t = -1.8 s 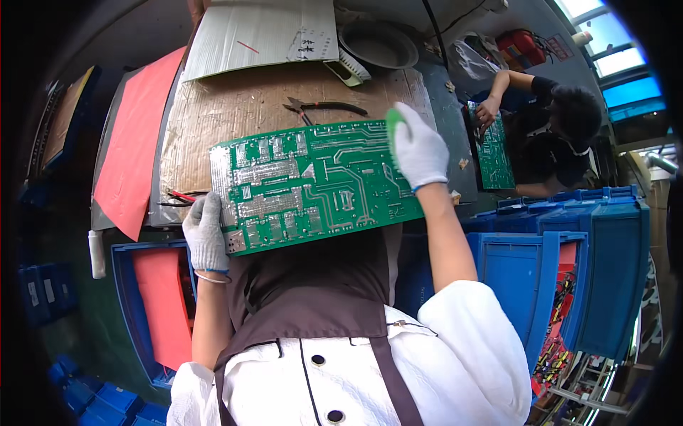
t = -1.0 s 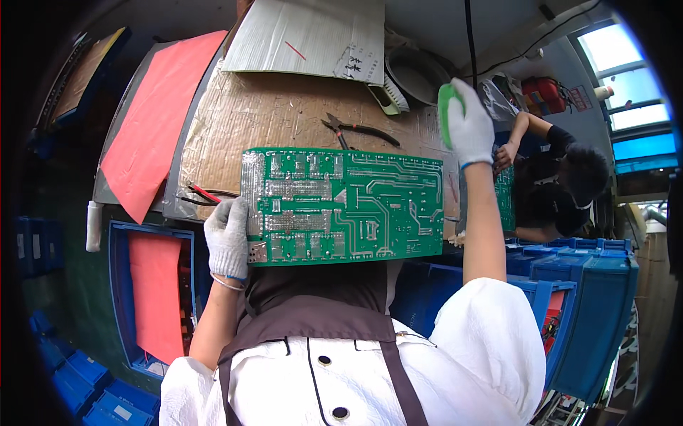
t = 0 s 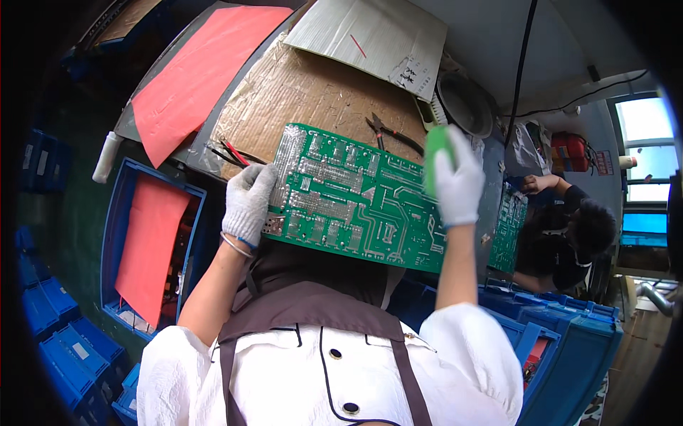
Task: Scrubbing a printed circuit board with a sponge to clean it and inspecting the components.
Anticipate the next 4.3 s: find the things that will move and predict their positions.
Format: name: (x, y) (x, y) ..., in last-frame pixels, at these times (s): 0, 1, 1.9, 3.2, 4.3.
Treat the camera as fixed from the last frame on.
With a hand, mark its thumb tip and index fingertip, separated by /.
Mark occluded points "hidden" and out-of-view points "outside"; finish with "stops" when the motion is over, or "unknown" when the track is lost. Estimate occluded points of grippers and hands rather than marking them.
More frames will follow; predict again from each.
left hand: (271, 170)/(276, 175) (284, 168)/(288, 182) (236, 163)/(286, 172) (242, 167)/(283, 176) (243, 164)/(286, 175)
right hand: (439, 153)/(445, 131) (297, 143)/(295, 122) (345, 194)/(342, 169) (299, 198)/(294, 168) (327, 101)/(334, 85)

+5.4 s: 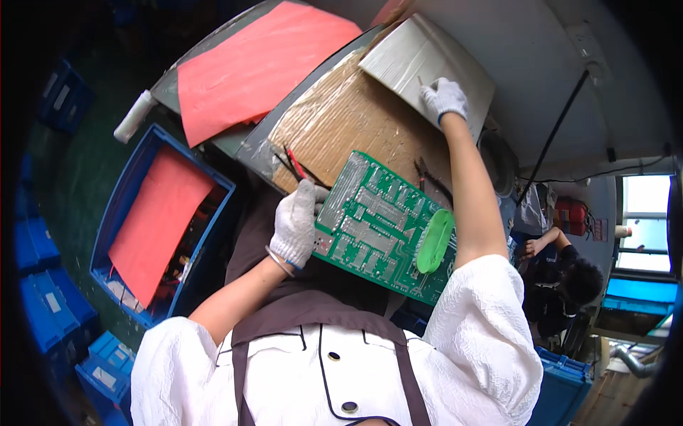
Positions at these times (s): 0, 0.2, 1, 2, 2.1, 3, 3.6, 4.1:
thin red stick: (423, 85) (417, 82) (362, 188) (370, 177) (372, 172) hidden hidden hidden
right hand: (421, 89)/(431, 89) (414, 84)/(422, 83) (370, 186)/(362, 177) (377, 171)/(372, 165) (380, 170)/(376, 164) (357, 199)/(351, 198) (360, 241)/(355, 239) (361, 235)/(361, 232)

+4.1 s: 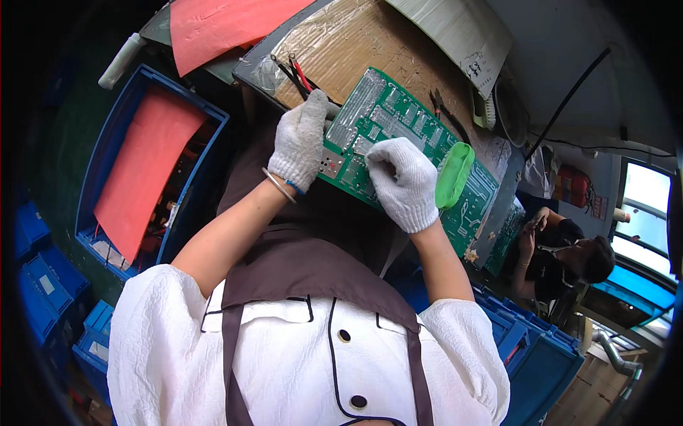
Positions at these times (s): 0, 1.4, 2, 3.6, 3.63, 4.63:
left hand: (318, 93)/(340, 118) (326, 113)/(330, 118) (321, 117)/(323, 121) (307, 98)/(331, 118) (309, 99)/(333, 119) (296, 95)/(322, 113)
right hand: (375, 162)/(376, 158) (443, 173)/(466, 153) (494, 101)/(500, 96) (358, 160)/(365, 130) (353, 168)/(359, 137) (347, 103)/(354, 82)

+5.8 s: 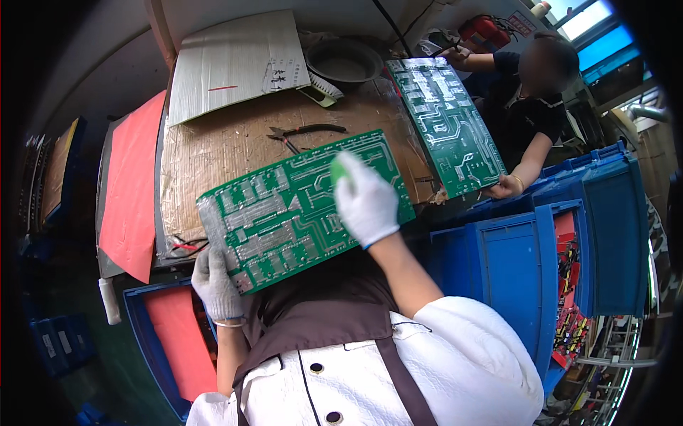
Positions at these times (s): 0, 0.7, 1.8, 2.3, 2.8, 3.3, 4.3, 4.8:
left hand: (210, 249)/(216, 246) (200, 246)/(207, 242) (201, 244)/(206, 239) (203, 244)/(209, 241) (204, 243)/(210, 241) (203, 248)/(209, 247) (203, 242)/(211, 241) (186, 262)/(212, 237)
right hand: (346, 175)/(346, 151) (378, 171)/(375, 152) (305, 223)/(293, 203) (312, 207)/(299, 189) (332, 152)/(329, 130) (341, 67)/(346, 50) (273, 205)/(257, 186) (224, 172)/(216, 158)

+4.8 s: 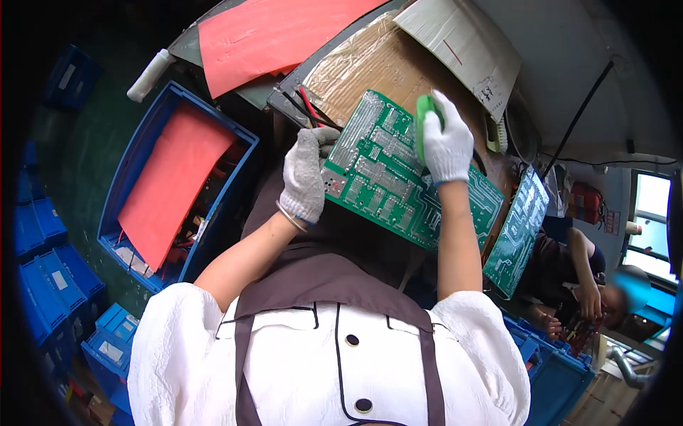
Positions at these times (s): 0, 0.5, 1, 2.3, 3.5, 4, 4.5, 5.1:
left hand: (302, 129)/(336, 135) (278, 133)/(328, 131) (280, 125)/(332, 129) (309, 116)/(318, 120) (272, 97)/(281, 97) (273, 100)/(281, 102) (314, 114)/(316, 117) (329, 131)/(331, 132)
right hand: (420, 115)/(421, 97) (366, 163)/(368, 136) (392, 225)/(384, 200) (343, 207)/(344, 185) (387, 224)/(389, 201) (397, 231)/(398, 208) (422, 233)/(431, 210) (418, 226)/(434, 205)

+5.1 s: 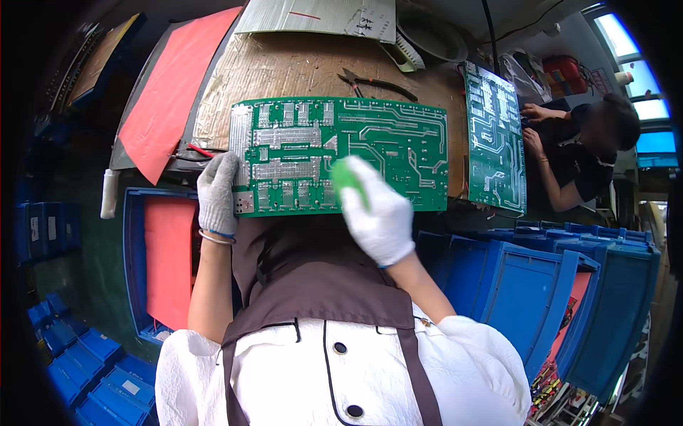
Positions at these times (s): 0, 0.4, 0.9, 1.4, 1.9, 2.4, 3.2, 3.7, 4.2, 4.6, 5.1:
left hand: (229, 158)/(236, 156) (233, 160)/(240, 158) (228, 164)/(234, 165) (223, 159)/(230, 158) (220, 160)/(226, 156) (223, 158)/(230, 156) (224, 158)/(229, 155) (233, 154)/(241, 153) (237, 150)/(249, 148) (235, 150)/(251, 149) (213, 161)/(253, 159)
right hand: (347, 191)/(350, 162) (330, 144)/(328, 121) (421, 114)/(424, 98) (403, 181)/(412, 157) (427, 199)/(440, 178) (455, 222)/(462, 200) (436, 231)/(436, 203) (436, 202)/(439, 174) (324, 216)/(303, 199) (242, 216)/(221, 205) (265, 115)/(261, 100)

